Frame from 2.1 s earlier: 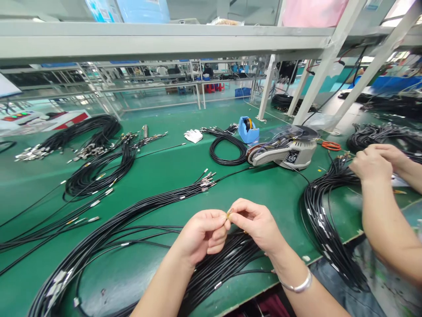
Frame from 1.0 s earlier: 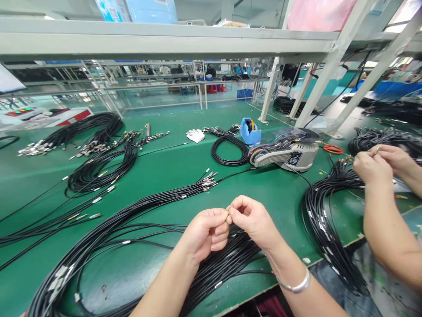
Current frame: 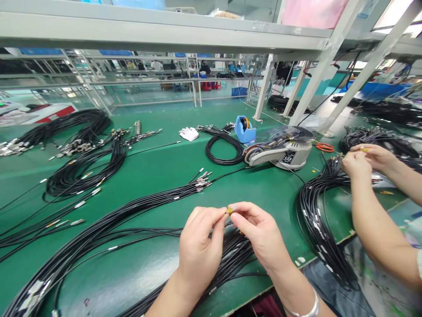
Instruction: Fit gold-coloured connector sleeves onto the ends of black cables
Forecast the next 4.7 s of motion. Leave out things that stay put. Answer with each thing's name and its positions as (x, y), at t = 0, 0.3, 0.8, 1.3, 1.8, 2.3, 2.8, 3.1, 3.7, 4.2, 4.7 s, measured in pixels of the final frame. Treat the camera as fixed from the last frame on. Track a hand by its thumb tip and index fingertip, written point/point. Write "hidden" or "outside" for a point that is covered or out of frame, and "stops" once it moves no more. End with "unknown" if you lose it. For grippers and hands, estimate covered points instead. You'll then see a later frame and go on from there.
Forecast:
black cable with metal connector: (228, 211) (229, 212) (229, 210) (227, 210) (227, 210) (226, 213) (228, 218) (229, 218) (225, 206) (209, 205) (213, 209)
small gold-coloured sleeve: (229, 210) (231, 210) (230, 209) (229, 208) (227, 209) (228, 210) (230, 217) (231, 217) (226, 206) (209, 203) hidden
left hand: (225, 221)/(231, 216) (224, 225)/(235, 216) (228, 221)/(234, 218) (227, 219)/(231, 220) (225, 215)/(227, 221) (225, 218)/(227, 223) (225, 221)/(230, 228) (226, 221)/(230, 227) (226, 211)/(226, 212) (206, 202)/(214, 199) (213, 206)/(218, 207)
right hand: (231, 215)/(230, 210) (230, 214)/(231, 214) (230, 211)/(230, 212) (229, 212)/(232, 214) (227, 210)/(229, 212) (229, 214)/(228, 209) (235, 218)/(230, 218) (237, 221)/(232, 220) (231, 205)/(223, 201) (211, 207)/(207, 214) (213, 211)/(213, 218)

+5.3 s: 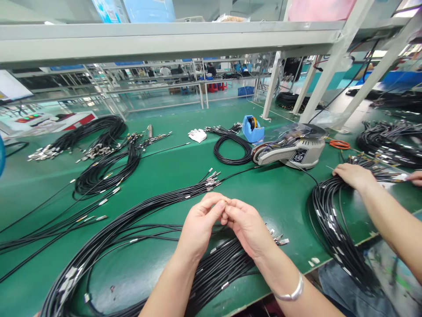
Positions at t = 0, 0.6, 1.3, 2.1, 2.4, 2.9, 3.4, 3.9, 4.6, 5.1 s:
black cable with metal connector: (226, 204) (224, 202) (241, 209) (239, 214) (238, 214) (237, 215) (237, 217) (234, 215) (234, 200) (226, 201)
small gold-coloured sleeve: hidden (224, 203) (243, 208) (240, 213) (240, 213) (238, 215) (238, 216) (235, 215) (234, 202) (226, 201)
left hand: (226, 203)/(230, 204) (222, 196)/(227, 196) (240, 215)/(244, 214) (238, 218)/(238, 216) (237, 219)/(238, 217) (234, 220)/(236, 221) (236, 220)/(234, 221) (235, 219)/(233, 220) (237, 209)/(239, 209) (219, 202)/(224, 198)
right hand: (224, 208)/(225, 213) (223, 214)/(220, 216) (246, 206)/(243, 209) (243, 213)/(241, 213) (243, 213)/(239, 214) (242, 217)/(239, 217) (242, 219)/(238, 219) (240, 216)/(235, 217) (242, 202)/(236, 197) (229, 203)/(223, 206)

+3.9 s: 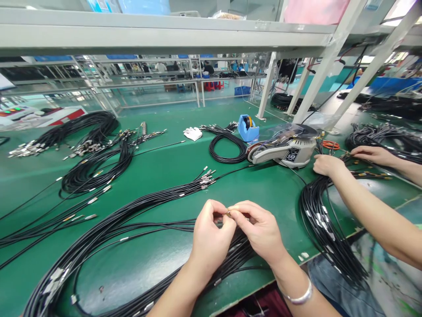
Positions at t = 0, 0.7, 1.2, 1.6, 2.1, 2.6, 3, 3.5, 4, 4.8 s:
black cable with metal connector: (228, 212) (228, 197) (220, 199) (217, 200) (217, 202) (219, 202) (218, 201) (219, 202) stops
small gold-coloured sleeve: (229, 212) (228, 199) (220, 199) hidden hidden hidden (218, 198) (219, 199) (220, 201) hidden
left hand: (229, 216)/(227, 217) (231, 207)/(233, 207) (213, 200)/(218, 196) (216, 201)/(217, 202) (216, 201)/(218, 203) (218, 201)/(220, 204) (217, 201)/(218, 202) (218, 202)/(221, 204) (219, 202)/(219, 205) (220, 202)/(217, 205)
right hand: (233, 213)/(229, 214) (236, 199)/(230, 194) (223, 201)/(217, 203) (214, 203)/(213, 205) (217, 205)/(219, 208) (220, 205)/(222, 210) (220, 204)/(221, 211) (222, 207)/(223, 210) (221, 207)/(222, 211) (218, 208)/(220, 211)

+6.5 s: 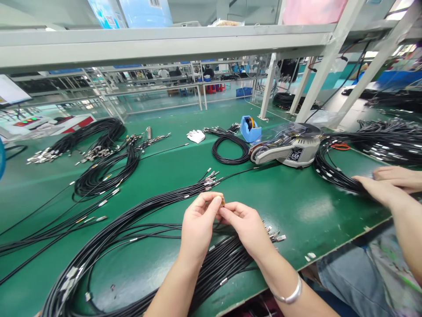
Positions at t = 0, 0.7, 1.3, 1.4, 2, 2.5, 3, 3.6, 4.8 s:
black cable with metal connector: (222, 201) (227, 199) (232, 206) (231, 207) (230, 208) (229, 210) (234, 204) (231, 201) (229, 204)
small gold-coloured sleeve: (223, 202) (228, 202) (232, 205) (232, 206) (231, 207) (231, 209) (235, 204) (232, 201) hidden
left hand: (220, 199)/(221, 197) (228, 202)/(228, 204) (233, 207)/(232, 208) (232, 208)/(230, 210) (228, 209)/(229, 211) (228, 211)/(226, 216) (234, 211)/(236, 206) (233, 207)/(235, 213) (235, 207)/(236, 208)
right hand: (220, 209)/(218, 212) (226, 213)/(222, 217) (236, 205)/(232, 204) (234, 207)/(230, 206) (234, 211)/(231, 208) (234, 214)/(231, 213) (240, 201)/(238, 203) (235, 203)/(229, 201) (232, 202)/(232, 200)

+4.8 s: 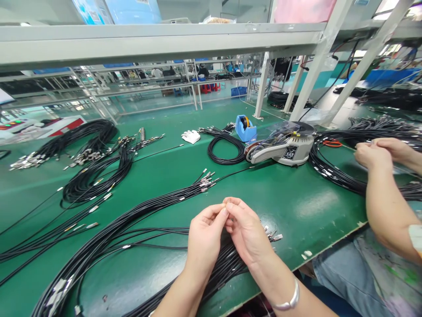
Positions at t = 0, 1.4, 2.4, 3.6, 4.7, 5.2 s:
black cable with metal connector: (225, 206) (227, 204) (230, 204) (226, 201) (224, 200) (221, 198)
small gold-coloured sleeve: hidden (227, 202) (228, 205) (242, 223) hidden hidden
left hand: (231, 210)/(231, 210) (228, 208)/(230, 205) (226, 212)/(229, 208) (226, 206)/(218, 194) (227, 204)/(226, 201) (225, 203)/(223, 200)
right hand: (227, 204)/(227, 203) (234, 207)/(231, 205) (231, 209)/(231, 214) (245, 217)/(244, 220) unknown

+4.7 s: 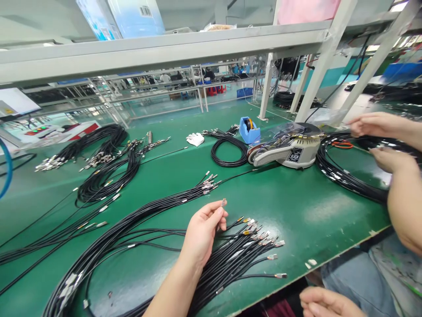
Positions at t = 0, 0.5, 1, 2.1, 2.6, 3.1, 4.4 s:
black cable with metal connector: (224, 203) (221, 201) (225, 201) (227, 204) (227, 203) hidden (236, 211)

